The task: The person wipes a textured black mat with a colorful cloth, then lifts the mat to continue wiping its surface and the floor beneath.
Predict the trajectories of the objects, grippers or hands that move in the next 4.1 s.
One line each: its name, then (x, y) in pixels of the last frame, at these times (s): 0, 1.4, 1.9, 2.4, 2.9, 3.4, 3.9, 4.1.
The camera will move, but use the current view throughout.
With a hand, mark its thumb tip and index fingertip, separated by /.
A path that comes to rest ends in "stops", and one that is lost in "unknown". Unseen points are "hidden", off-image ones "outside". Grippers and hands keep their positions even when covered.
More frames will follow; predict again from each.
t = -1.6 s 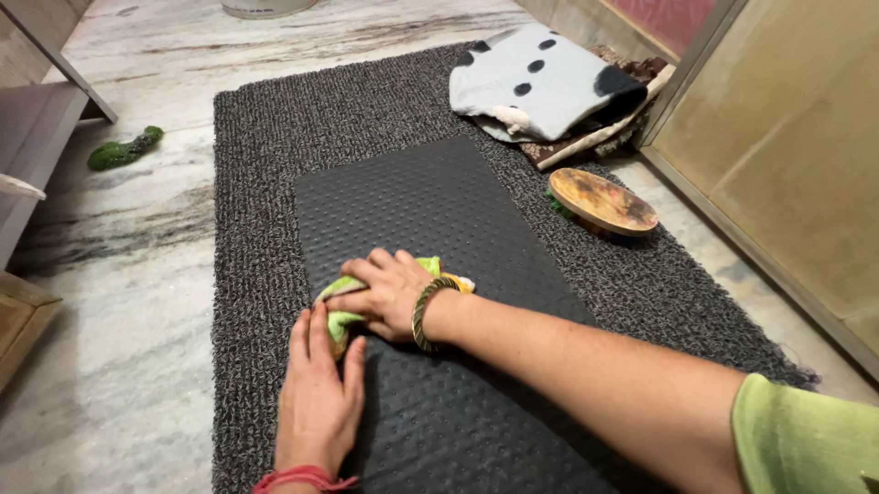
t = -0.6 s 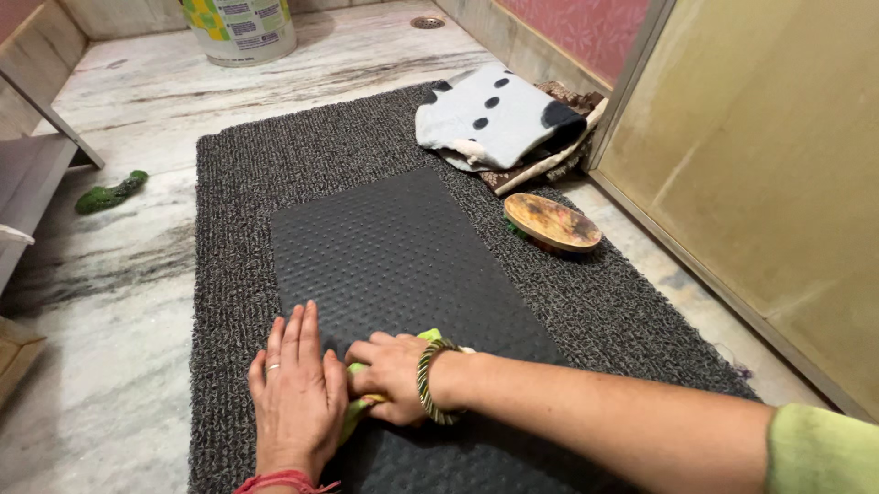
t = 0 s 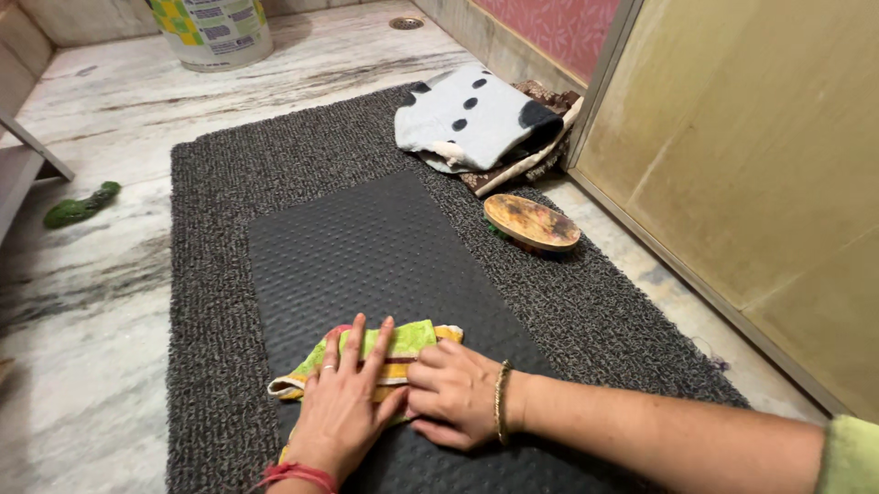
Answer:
colorful striped cloth: (374, 364) (309, 280) (340, 288) (392, 323) (413, 303) (399, 243) (421, 258) (439, 277)
left hand: (403, 394)/(392, 313) (342, 275)/(309, 262) (374, 293)/(343, 279) (419, 334)/(397, 309) (430, 314)/(420, 288) (417, 247)/(403, 228) (439, 271)/(426, 248) (456, 293)/(447, 261)
right hand: (419, 428)/(422, 407) (390, 409)/(373, 353) (390, 395)/(380, 357) (459, 337)/(464, 321) (459, 334)/(460, 308) (445, 353)/(435, 318) (449, 354)/(439, 321) (451, 355)/(448, 335)

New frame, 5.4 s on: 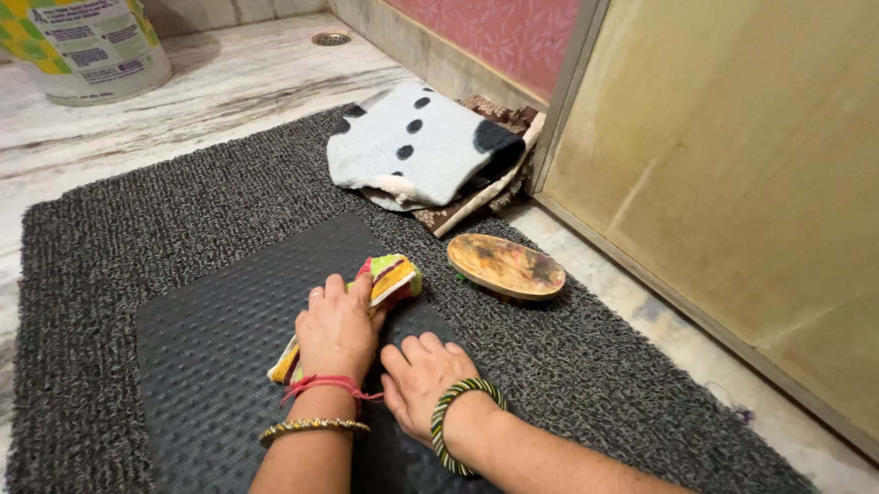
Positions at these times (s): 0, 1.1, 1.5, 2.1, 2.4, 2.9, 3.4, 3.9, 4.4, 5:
colorful striped cloth: (360, 302) (353, 332) (321, 317) (264, 315) (272, 354) (271, 369) (243, 335) (212, 314) (203, 362) (170, 365)
left hand: (381, 311)/(364, 280) (375, 345)/(353, 319) (347, 322)/(318, 290) (295, 322)/(264, 299) (298, 360)/(264, 345) (299, 366)/(264, 359) (270, 332)/(235, 318) (239, 307)/(206, 291) (230, 363)/(190, 348) (201, 358)/(153, 349)
right hand: (387, 382)/(393, 365) (382, 367)/(387, 347) (368, 369)/(364, 327) (367, 374)/(360, 328) (362, 379)/(355, 333) (323, 412)/(320, 356) (318, 422)/(293, 370) (327, 425)/(298, 370) (302, 426)/(283, 373) (275, 407)/(239, 368)

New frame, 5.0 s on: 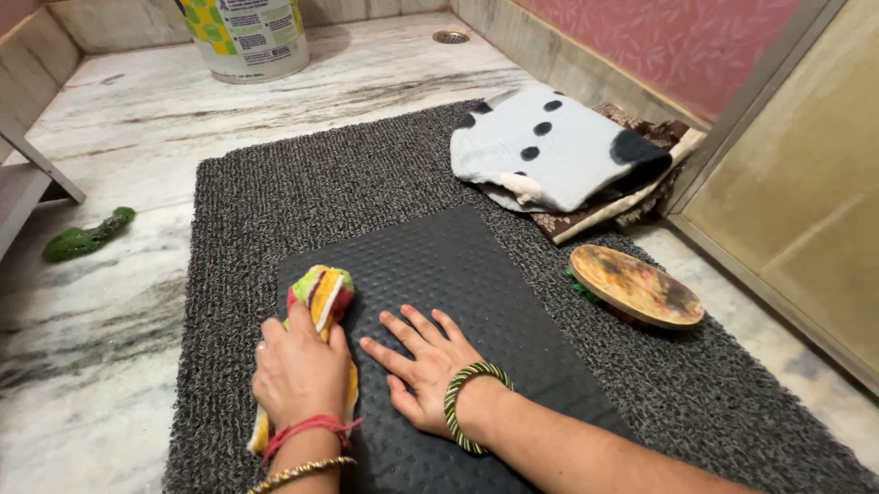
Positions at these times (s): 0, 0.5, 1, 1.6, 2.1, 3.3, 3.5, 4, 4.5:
colorful striped cloth: (310, 327) (285, 279) (371, 254) (375, 269) (379, 251) (356, 245) (361, 247) (440, 238) (486, 244)
left hand: (336, 325)/(298, 310) (311, 277)/(280, 270) (396, 253)/(371, 247) (350, 290)/(323, 267) (345, 293)/(325, 266) (340, 294)/(320, 268) (339, 292)/(322, 273) (344, 295)/(322, 274) (356, 293)/(322, 274)
right hand: (397, 386)/(369, 342) (397, 383)/(369, 339) (404, 393)/(390, 355) (420, 323)/(425, 299) (327, 278)/(326, 246) (334, 290)/(316, 254) (355, 296)/(339, 271) (440, 271)/(422, 239) (466, 274)/(465, 252)

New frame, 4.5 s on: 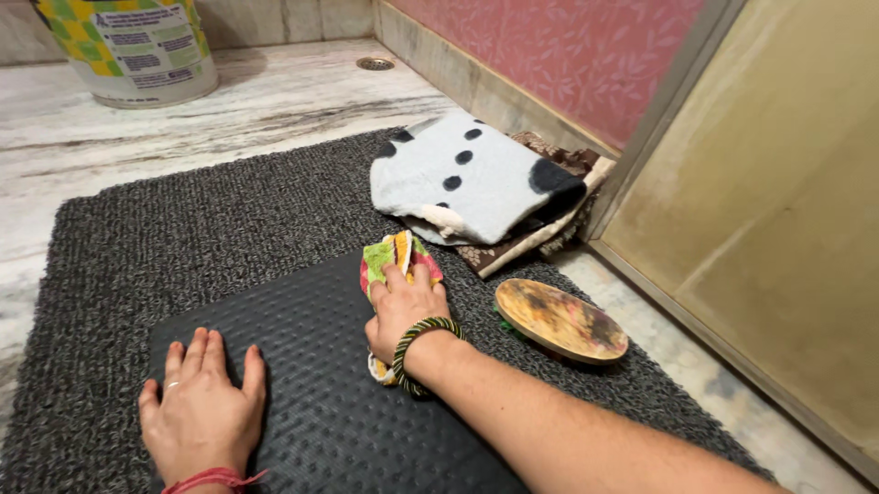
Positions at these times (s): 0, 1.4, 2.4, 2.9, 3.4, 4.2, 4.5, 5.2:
colorful striped cloth: (401, 285) (401, 262) (423, 316) (444, 363) (412, 297) (392, 286) (411, 345) (423, 442)
left hand: (250, 353)/(207, 333) (375, 347)/(337, 311) (370, 348)/(333, 314) (366, 348)/(329, 314) (369, 347)/(331, 312) (363, 345)/(328, 312) (343, 346)/(324, 322) (318, 431)/(301, 404)
right hand: (379, 322)/(380, 295) (380, 282)/(371, 259) (420, 355)/(397, 319) (437, 402)/(407, 362) (396, 321)/(374, 296) (374, 317)/(353, 288) (386, 385)/(354, 347) outside/(356, 486)

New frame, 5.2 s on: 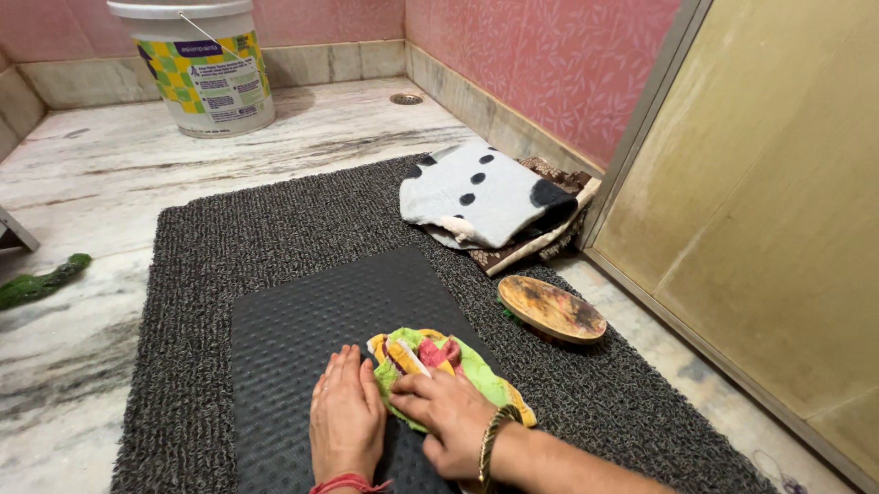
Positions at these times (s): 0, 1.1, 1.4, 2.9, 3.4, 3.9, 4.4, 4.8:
colorful striped cloth: (442, 373) (389, 280) (388, 282) (392, 342) (363, 293) (383, 337) (424, 408) (429, 458)
left hand: (365, 365)/(351, 349) (378, 359)/(337, 332) (378, 361)/(341, 337) (348, 380)/(328, 353) (349, 383)/(315, 344) (337, 385)/(309, 346) (334, 399)/(310, 361) (307, 450)/(286, 414)
right hand: (428, 433)/(393, 401) (358, 299)/(341, 280) (359, 298)/(342, 279) (355, 376)/(333, 354) (323, 318)/(309, 299) (346, 363)/(329, 350) (386, 456)/(367, 433) outside

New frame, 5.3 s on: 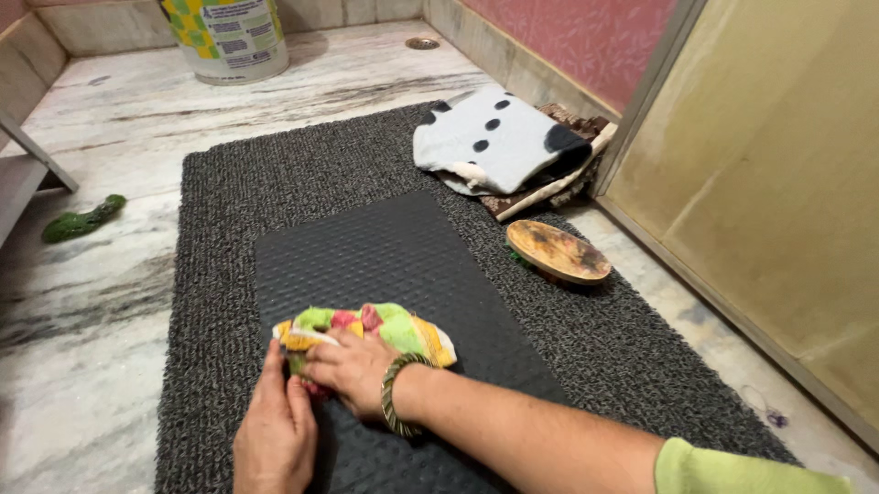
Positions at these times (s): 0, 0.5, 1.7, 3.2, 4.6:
colorful striped cloth: (365, 340) (405, 305) (518, 405) (413, 350) outside
textured black mat: (409, 373) (409, 373) (422, 388) (362, 317) (362, 317)
left hand: (296, 381)/(271, 345) (329, 392)/(286, 356) (370, 418)/(280, 436) (327, 371)/(283, 347) (252, 485)/(241, 470)
right hand: (335, 389)/(304, 373) (365, 328)/(354, 308) (467, 428)/(454, 396) (369, 384)/(345, 353) outside

